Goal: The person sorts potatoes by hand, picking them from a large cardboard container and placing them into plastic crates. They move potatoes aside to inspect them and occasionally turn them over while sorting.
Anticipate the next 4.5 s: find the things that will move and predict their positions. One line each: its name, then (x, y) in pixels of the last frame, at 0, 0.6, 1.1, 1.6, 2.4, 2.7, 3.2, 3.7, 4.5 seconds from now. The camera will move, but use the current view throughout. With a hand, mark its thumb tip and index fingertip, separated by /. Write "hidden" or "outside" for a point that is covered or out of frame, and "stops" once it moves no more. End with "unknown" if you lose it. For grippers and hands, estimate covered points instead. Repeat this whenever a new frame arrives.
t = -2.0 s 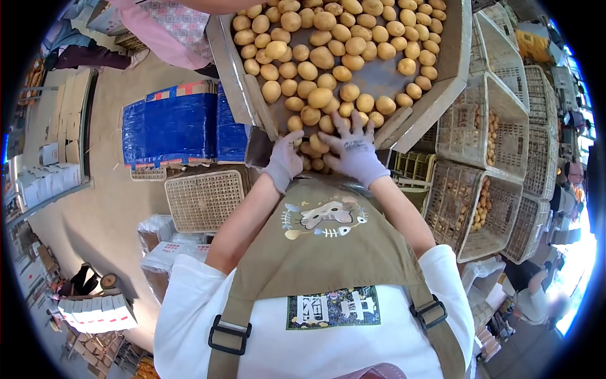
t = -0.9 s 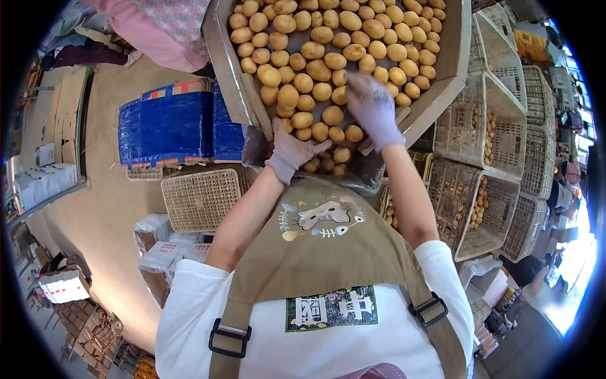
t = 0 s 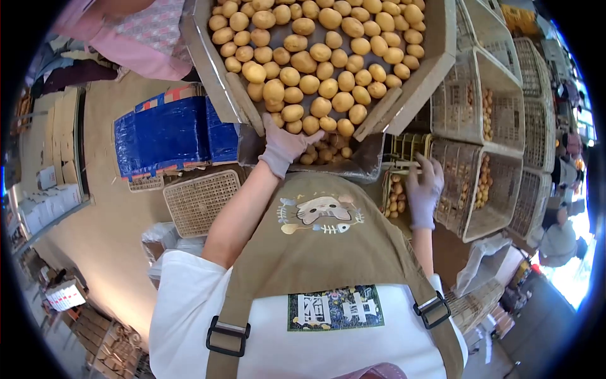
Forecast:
large oval potato: (274, 92) (274, 92) (274, 92) (274, 92) (271, 97) (296, 104) (435, 89) (433, 92) hidden
small yellow potato: (362, 96) (362, 87) (489, 33) hidden hidden hidden hidden hidden hidden
small brownish potato: (357, 114) (357, 114) (357, 114) (359, 100) hidden hidden hidden hidden hidden
left hand: (270, 103)/(299, 96) (268, 104)/(299, 95) (269, 106)/(299, 100) (269, 105)/(298, 96) (271, 115)/(293, 110) (262, 113)/(296, 105) (270, 111)/(299, 105) stops
right hand: (414, 167)/(418, 156) (356, 102)/(362, 90) (451, 55)/(456, 41) (365, 107)/(366, 73) (289, 112)/(282, 95) (294, 119)/(296, 87) (414, 96)/(449, 80) (433, 89)/(463, 73) (331, 112)/(332, 90)

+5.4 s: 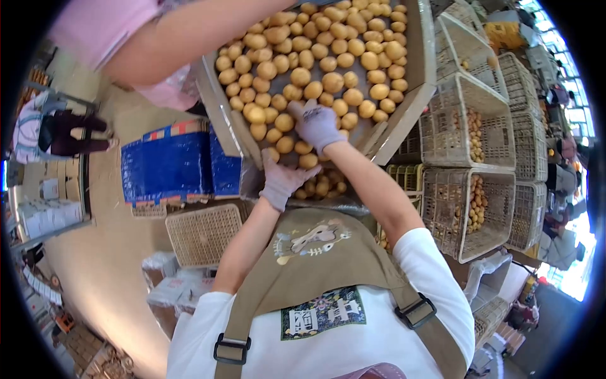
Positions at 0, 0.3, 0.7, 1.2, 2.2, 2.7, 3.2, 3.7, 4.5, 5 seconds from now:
small brown potato: hidden hidden hidden hidden hidden (324, 135) (318, 149) (394, 194) hidden hidden
oval yellow potato: hidden hidden hidden hidden hidden hidden hidden hidden (295, 125) (369, 163)
right hand: (300, 119)/(292, 106) (295, 131)/(288, 110) (530, 53)/(552, 64) (329, 114)/(325, 102) (496, 216)/(495, 209) (320, 165)/(319, 143) (326, 147)/(322, 129) (394, 201)/(398, 184) (291, 114)/(291, 95) (354, 165)/(368, 142)

